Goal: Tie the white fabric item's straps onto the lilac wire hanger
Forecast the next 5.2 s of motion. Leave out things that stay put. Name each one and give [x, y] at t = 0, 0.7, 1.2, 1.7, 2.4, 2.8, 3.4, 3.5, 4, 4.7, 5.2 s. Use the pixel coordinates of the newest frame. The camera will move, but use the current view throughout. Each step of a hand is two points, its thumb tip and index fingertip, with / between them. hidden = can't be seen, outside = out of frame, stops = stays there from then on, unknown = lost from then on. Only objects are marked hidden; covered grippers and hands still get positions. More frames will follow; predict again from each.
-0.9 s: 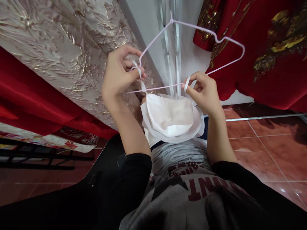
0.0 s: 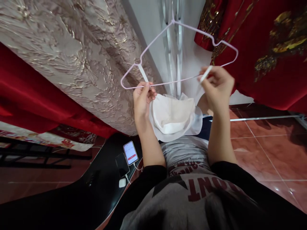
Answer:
lilac wire hanger: [177, 56] [176, 55] [177, 55] [179, 54] [165, 52] [164, 53] [163, 57] [165, 56] [170, 56] [183, 53] [182, 53]
left hand: [150, 78]/[151, 86] [144, 77]/[145, 87] [147, 81]/[149, 88] [94, 68]/[104, 58] [142, 77]/[147, 82] [142, 77]/[145, 82] [142, 76]/[145, 84] [143, 76]/[146, 84] [153, 80]/[155, 84] [141, 66]/[135, 63] [139, 75]/[143, 79]
right hand: [198, 76]/[201, 71] [214, 53]/[219, 47] [185, 79]/[190, 87] [189, 77]/[194, 87] [222, 65]/[217, 79] [211, 75]/[209, 83] [209, 59]/[205, 54] [223, 47]/[226, 36] [185, 82]/[186, 86] [193, 71]/[202, 83] [187, 80]/[192, 83]

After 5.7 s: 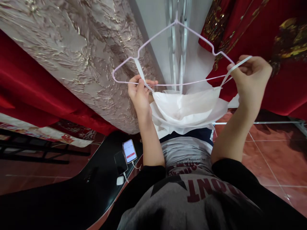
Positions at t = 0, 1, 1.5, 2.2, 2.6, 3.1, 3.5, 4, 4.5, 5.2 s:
lilac wire hanger: [177, 56] [182, 56] [182, 56] [182, 57] [174, 55] [174, 55] [179, 54] [184, 55] [187, 55] [184, 55]
white fabric garment with straps: [185, 111] [176, 116] [174, 113] [173, 115] [178, 116] [176, 115] [184, 118] [171, 119] [173, 117] [176, 116]
left hand: [139, 78]/[139, 78] [146, 85]/[150, 91] [128, 77]/[129, 68] [107, 81]/[98, 65] [137, 74]/[147, 81] [137, 76]/[144, 84] [142, 81]/[148, 84] [125, 92]/[125, 84] [140, 66]/[145, 64] [143, 75]/[145, 81]
right hand: [228, 69]/[237, 61] [191, 83]/[192, 85] [191, 84]/[192, 88] [192, 83]/[193, 87] [224, 69]/[220, 71] [216, 57]/[221, 40] [220, 67]/[218, 74] [201, 73]/[202, 86] [197, 75]/[203, 87] [209, 76]/[211, 74]

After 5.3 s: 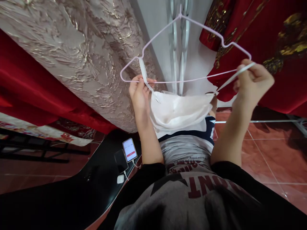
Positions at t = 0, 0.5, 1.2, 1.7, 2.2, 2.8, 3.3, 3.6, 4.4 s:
lilac wire hanger: [183, 51] [181, 52] [186, 53] [178, 53] [175, 54] [182, 52] [189, 51] [186, 51] [193, 53]
white fabric garment with straps: [181, 111] [179, 111] [178, 114] [173, 113] [177, 114] [187, 114] [173, 116] [170, 114] [177, 115]
left hand: [140, 72]/[142, 78] [142, 73]/[139, 79] [140, 82]/[149, 88] [126, 76]/[133, 76] [127, 73]/[140, 81] [130, 70]/[143, 81] [121, 85]/[126, 80] [126, 82]/[118, 73] [132, 68]/[137, 75]
right hand: [237, 66]/[239, 64] [227, 51]/[225, 42] [191, 81]/[193, 84] [185, 84]/[185, 88] [207, 74]/[203, 77] [235, 61]/[229, 73] [201, 69]/[205, 83] [204, 67]/[205, 83] [200, 73]/[203, 85]

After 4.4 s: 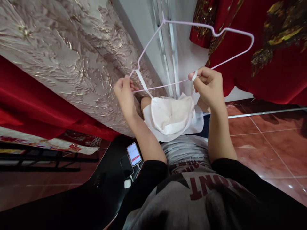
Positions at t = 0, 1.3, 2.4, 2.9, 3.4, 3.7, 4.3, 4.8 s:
lilac wire hanger: [180, 54] [168, 56] [165, 58] [161, 57] [161, 57] [166, 57] [174, 54] [176, 54]
white fabric garment with straps: [173, 116] [173, 113] [165, 117] [172, 116] [172, 112] [180, 117] [165, 116] [172, 117]
left hand: [126, 77]/[130, 82] [133, 84]/[126, 87] [117, 85]/[115, 84] [125, 83]/[131, 88] [126, 82]/[131, 89] [130, 81]/[136, 88] [116, 96]/[113, 94] [132, 66]/[135, 75]
right hand: [188, 74]/[195, 84] [203, 44]/[205, 36] [175, 89]/[174, 86] [202, 72]/[199, 71] [208, 54]/[212, 31] [201, 70]/[199, 79] [190, 72]/[194, 83] [186, 79]/[193, 82]

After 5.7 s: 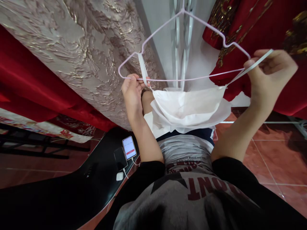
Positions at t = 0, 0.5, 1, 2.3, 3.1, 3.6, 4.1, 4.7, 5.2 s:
lilac wire hanger: [184, 49] [185, 49] [189, 49] [179, 50] [182, 50] [184, 50] [192, 48] [194, 48] [189, 49]
white fabric garment with straps: [188, 109] [177, 111] [177, 112] [178, 112] [186, 111] [178, 118] [170, 113] [174, 116] [176, 114]
left hand: [133, 75]/[136, 79] [134, 71]/[138, 80] [140, 76]/[145, 82] [135, 74]/[141, 78] [137, 69]/[144, 79] [138, 68]/[146, 79] [119, 86]/[120, 83] [140, 55]/[143, 69] [135, 75]/[137, 77]
right hand: [242, 65]/[252, 55] [222, 55]/[228, 32] [183, 92]/[184, 80] [209, 77]/[204, 72] [247, 60]/[245, 54] [203, 72]/[203, 72] [200, 72]/[202, 81] [192, 79]/[201, 83] [217, 68]/[215, 70]

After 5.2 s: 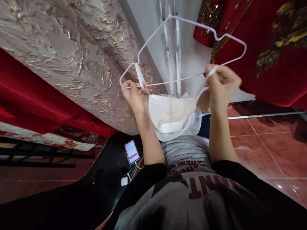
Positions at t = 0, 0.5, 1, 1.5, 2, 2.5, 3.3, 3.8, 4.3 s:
lilac wire hanger: [178, 51] [176, 51] [175, 53] [181, 51] [176, 52] [168, 53] [170, 52] [176, 53] [175, 52]
white fabric garment with straps: [173, 115] [179, 109] [175, 111] [175, 112] [174, 112] [176, 113] [184, 109] [173, 117] [168, 117]
left hand: [130, 80]/[132, 82] [131, 79]/[124, 84] [133, 79]/[126, 83] [146, 87]/[144, 88] [102, 60]/[111, 58] [133, 77]/[140, 80] [130, 72]/[138, 80] [130, 80]/[137, 82] [124, 74]/[120, 67]
right hand: [208, 67]/[207, 68] [217, 53]/[222, 51] [211, 59]/[213, 39] [181, 87]/[179, 82] [179, 89]/[178, 81] [204, 71]/[207, 63] [253, 44]/[258, 38] [188, 76]/[189, 67] [185, 80]/[188, 66]

